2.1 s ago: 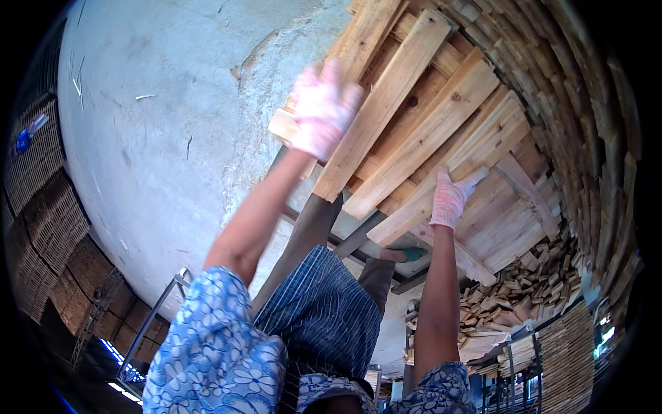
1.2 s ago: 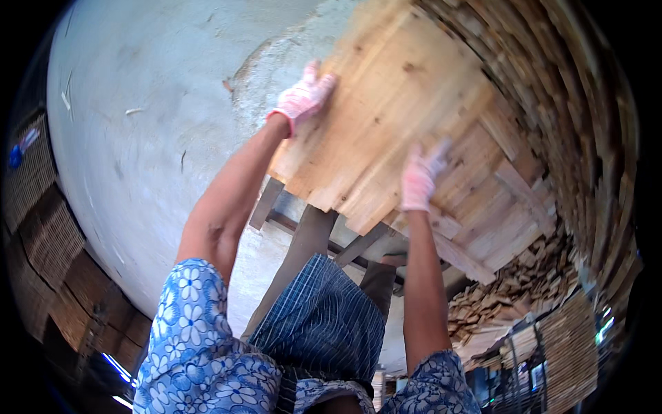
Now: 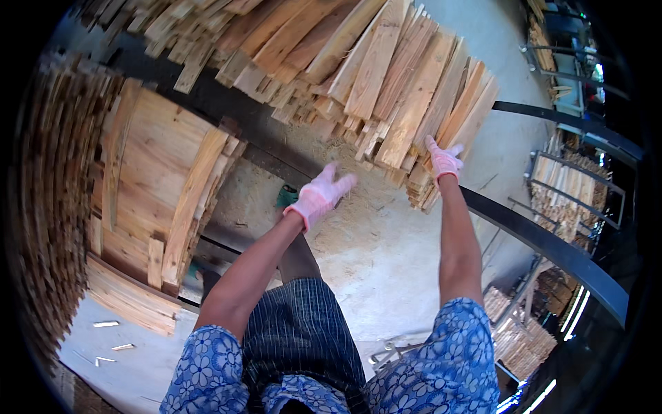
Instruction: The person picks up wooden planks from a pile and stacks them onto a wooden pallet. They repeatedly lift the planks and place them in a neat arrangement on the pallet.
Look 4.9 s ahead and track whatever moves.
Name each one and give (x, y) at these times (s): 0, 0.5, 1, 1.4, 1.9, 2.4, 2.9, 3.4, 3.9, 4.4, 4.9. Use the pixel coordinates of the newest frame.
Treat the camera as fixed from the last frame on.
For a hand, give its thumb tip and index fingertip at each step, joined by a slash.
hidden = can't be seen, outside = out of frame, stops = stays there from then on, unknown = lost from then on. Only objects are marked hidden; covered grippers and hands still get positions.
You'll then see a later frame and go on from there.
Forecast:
bundle of pale wooden planks: (416, 103) (416, 103) (414, 107) (390, 144) (385, 151) (340, 219) (192, 254) (161, 193) (151, 223) (129, 298) (133, 287)
left hand: (353, 180)/(336, 166) (373, 140)/(353, 147) (373, 134)/(375, 140) (334, 198)/(330, 192) (348, 164)/(352, 176) (306, 258)/(300, 220) (198, 303)/(185, 274) (184, 222)/(160, 222) (168, 266)/(165, 253) (169, 319)/(157, 319) (159, 293)/(144, 295)
right hand: (430, 143)/(467, 150) (448, 157)/(466, 153) (399, 128)/(434, 128) (373, 195)/(401, 192) (401, 197)/(383, 191) (371, 247)/(349, 233) (216, 258)/(221, 237) (179, 188)/(181, 153) (191, 197)/(194, 162) (152, 262)/(141, 243) (147, 271)/(140, 258)

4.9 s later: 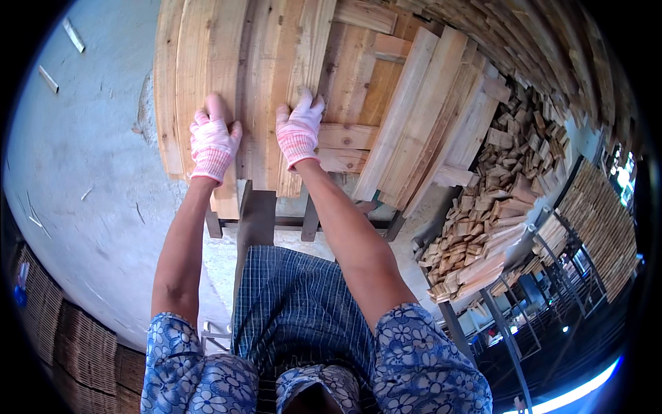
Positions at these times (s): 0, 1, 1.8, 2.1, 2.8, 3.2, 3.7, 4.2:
bundle of pale wooden planks: (259, 88) (275, 90) (308, 94) (303, 95) (315, 99) (319, 85) (313, 95) (321, 92)
yellowish wooden plank: hidden hidden (460, 125) (460, 125) (460, 125) (460, 125) (460, 125) (452, 137)
left hand: (236, 126)/(209, 96) (407, 108)/(380, 66) (328, 94)/(322, 61) (326, 92)/(316, 59) (317, 95)/(281, 63) (307, 94)/(275, 60) (299, 92)/(265, 60) (297, 96)/(264, 64)
right hand: (284, 104)/(305, 86) (423, 129)/(447, 123) (458, 142)/(483, 132) (393, 127)/(426, 108) (333, 98)/(353, 79) (415, 122)/(442, 103) (459, 134)/(471, 120) (434, 134)/(455, 123)

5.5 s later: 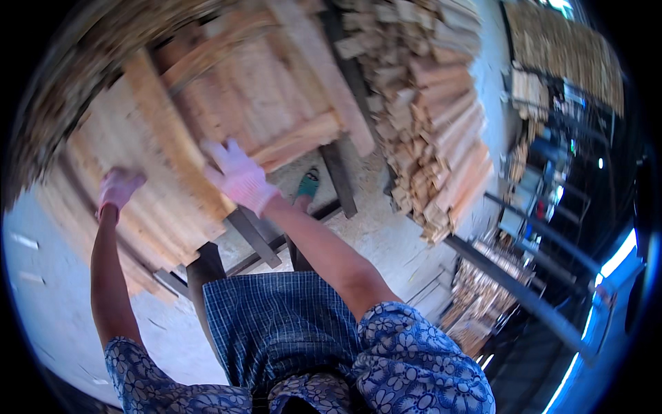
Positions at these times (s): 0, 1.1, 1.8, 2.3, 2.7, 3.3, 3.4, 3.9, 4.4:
bundle of reddish and pale wooden planks: hidden (463, 137) (422, 167) (380, 190) (325, 162) (267, 119) (267, 117) (290, 95) (279, 96)
left hand: (138, 177)/(121, 171) (443, 167)/(431, 138) (427, 177)/(400, 146) (388, 217)/(368, 200) (328, 237)/(306, 214) (237, 157)/(208, 155) (230, 155)/(203, 155) (279, 132)/(252, 129) (238, 127)/(219, 108)
right hand: (209, 171)/(213, 148) (431, 165)/(430, 169) (420, 197)/(398, 186) (399, 219)/(370, 208) (370, 188)/(343, 184) (307, 123)/(315, 108) (313, 140)/(325, 117) (301, 126)/(331, 86) (292, 125)/(325, 91)

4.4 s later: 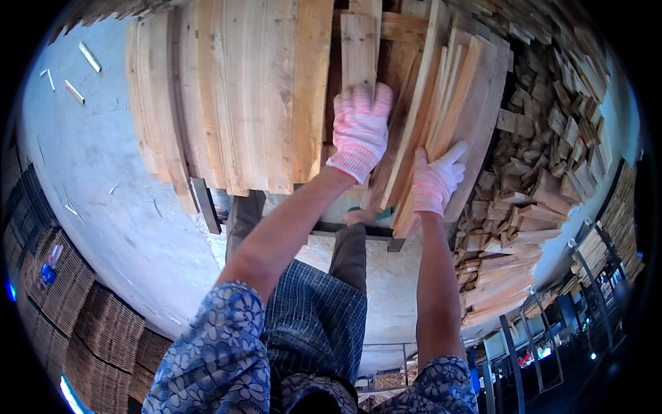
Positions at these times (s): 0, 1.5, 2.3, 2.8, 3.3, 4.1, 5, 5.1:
bundle of reddish and pale wooden planks: (429, 119) (436, 134) (448, 120) (443, 121) (431, 100) (306, 105) (417, 138) (445, 137)
left hand: (374, 117)/(371, 87) (385, 106)/(374, 88) (381, 136)/(346, 114) (308, 106)/(255, 70) (242, 100)/(202, 68) (245, 123)/(210, 101) (436, 171)/(408, 105) (456, 163)/(430, 115)
right hand: (419, 151)/(466, 145) (439, 144)/(470, 132) (431, 139)/(467, 124) (419, 158)/(455, 137) (406, 117)/(441, 98) (293, 159)/(321, 123) (430, 116)/(451, 97) (450, 116)/(455, 97)

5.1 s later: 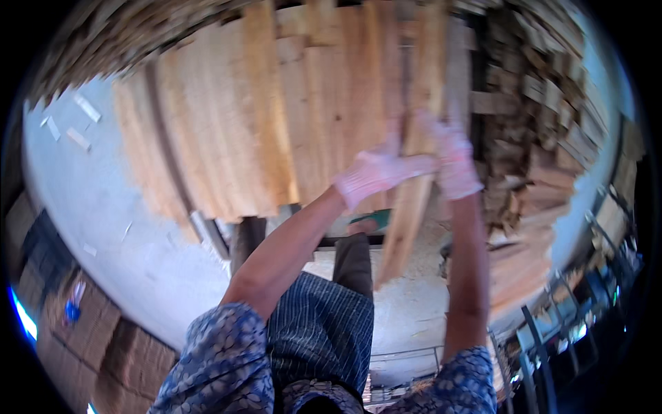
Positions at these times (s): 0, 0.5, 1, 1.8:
bundle of reddish and pale wooden planks: (419, 140) (403, 95) (461, 113) (438, 106)
left hand: (428, 164)/(401, 120) (345, 139)/(329, 109) (345, 143)/(325, 107) (324, 132)/(312, 91)
right hand: (421, 118)/(427, 97) (399, 93)/(434, 76) (450, 119)/(476, 98) (426, 106)/(435, 93)

